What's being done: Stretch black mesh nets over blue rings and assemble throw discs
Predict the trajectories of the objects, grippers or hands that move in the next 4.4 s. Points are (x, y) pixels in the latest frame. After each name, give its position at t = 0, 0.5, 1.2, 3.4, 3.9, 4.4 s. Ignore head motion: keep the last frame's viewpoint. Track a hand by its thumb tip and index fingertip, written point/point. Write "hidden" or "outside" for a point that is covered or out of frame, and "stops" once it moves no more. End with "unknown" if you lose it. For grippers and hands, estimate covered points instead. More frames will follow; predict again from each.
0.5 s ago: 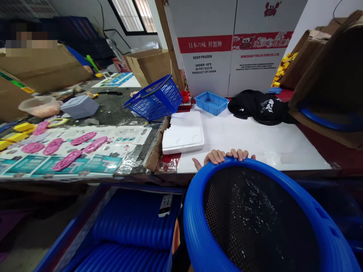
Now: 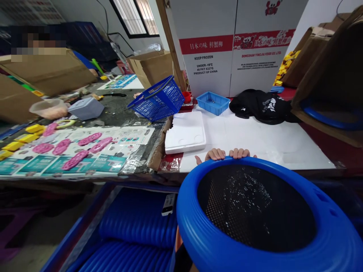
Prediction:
assembled blue throw disc with black mesh: hidden (269, 224) (192, 212) hidden hidden hidden

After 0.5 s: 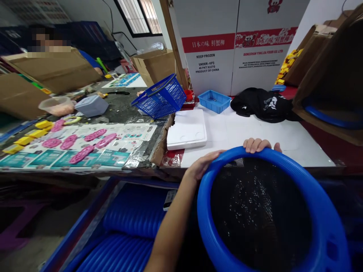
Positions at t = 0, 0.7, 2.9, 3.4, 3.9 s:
assembled blue throw disc with black mesh: (265, 215) (192, 201) hidden hidden hidden
left hand: (227, 157)/(233, 157) (181, 213)/(190, 193) unknown
right hand: (280, 140)/(246, 156) (221, 203)/(211, 184) (286, 175)/(282, 173) unknown

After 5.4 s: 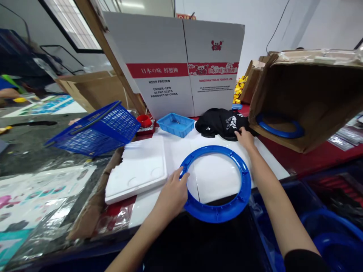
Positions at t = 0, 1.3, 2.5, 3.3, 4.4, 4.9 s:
blue plastic ring: (215, 182) (213, 185) (213, 185) (212, 185) (216, 191) (216, 191)
black Throw Ball mesh net: (234, 125) (222, 150) (209, 164) (211, 186) (212, 181) (212, 179)
left hand: (182, 185)/(190, 175) (222, 152)/(221, 137) (198, 143)/(201, 143) (214, 168)/(217, 171) (207, 157)/(207, 160) (207, 164)/(208, 162)

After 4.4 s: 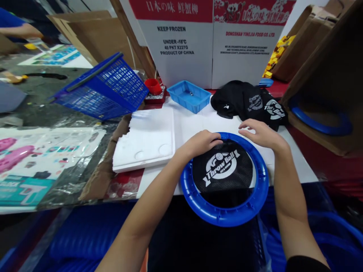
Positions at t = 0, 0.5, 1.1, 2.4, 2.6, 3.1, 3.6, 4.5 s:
blue plastic ring: (225, 178) (226, 179) (225, 180) (224, 180) (224, 180) (224, 180) (224, 180) (225, 165)
black Throw Ball mesh net: (222, 168) (224, 167) (223, 172) (223, 167) (223, 166) (222, 166) (222, 165) (224, 156)
left hand: (221, 141)/(220, 144) (221, 149)/(222, 146) (221, 142)/(218, 145) (219, 140)/(218, 142) (218, 138)/(217, 140) (217, 139)/(224, 138) (213, 140)/(225, 138) (230, 184)/(233, 175)
right hand: (238, 135)/(237, 132) (233, 149)/(233, 150) (238, 150)/(243, 151) (230, 139)/(234, 143) (230, 138)/(235, 142) (230, 137)/(235, 141) (230, 137)/(235, 140) (235, 132)/(235, 131)

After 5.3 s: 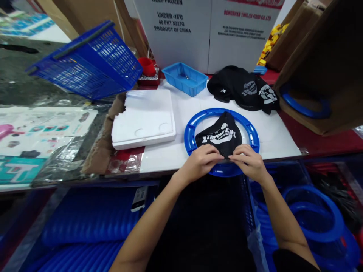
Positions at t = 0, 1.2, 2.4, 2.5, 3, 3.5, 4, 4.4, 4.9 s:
blue plastic ring: (222, 141) (223, 139) (221, 160) (220, 161) (221, 162) (222, 162) (222, 162) (219, 147) (217, 165)
black Throw Ball mesh net: (220, 136) (220, 137) (218, 153) (218, 152) (219, 153) (218, 152) (219, 152) (215, 142) (217, 163)
left hand: (221, 159)/(225, 159) (216, 166)/(225, 171) (208, 133)/(208, 132) (207, 132)/(207, 131) (203, 129)/(203, 127) (202, 129)/(203, 128) (202, 130)/(205, 130) (193, 132)/(191, 129) (218, 199)/(209, 208)
right hand: (233, 159)/(227, 158) (237, 167)/(232, 171) (211, 131)/(208, 133) (210, 128)/(209, 130) (208, 127)/(207, 127) (205, 125)/(206, 127) (205, 125)/(206, 127) (233, 124)/(238, 128) (228, 138)/(229, 140)

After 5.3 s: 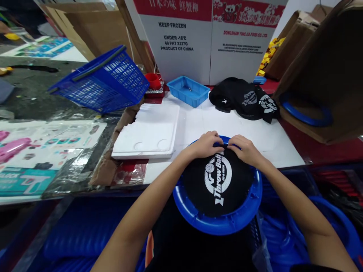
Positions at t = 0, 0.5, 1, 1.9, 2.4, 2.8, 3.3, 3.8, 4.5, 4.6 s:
blue plastic ring: (218, 184) (218, 183) (218, 182) (218, 183) (217, 182) (220, 175) (221, 178) stops
black Throw Ball mesh net: (218, 178) (218, 177) (219, 175) (219, 175) (218, 175) (220, 168) (222, 170) stops
left hand: (224, 148)/(225, 147) (221, 140)/(221, 142) (221, 139)/(221, 140) (220, 139)/(224, 139) (220, 140)/(224, 142) (213, 150)/(214, 143) (211, 145)/(210, 143) (208, 140)/(208, 140) (202, 140)/(205, 142) (205, 142)/(207, 143)
right hand: (230, 146)/(228, 148) (228, 143)/(227, 145) (230, 139)/(229, 143) (231, 140)/(229, 144) (231, 142)/(229, 144) (238, 138)/(235, 139) (223, 144)/(222, 141) (224, 138)/(225, 140) stops

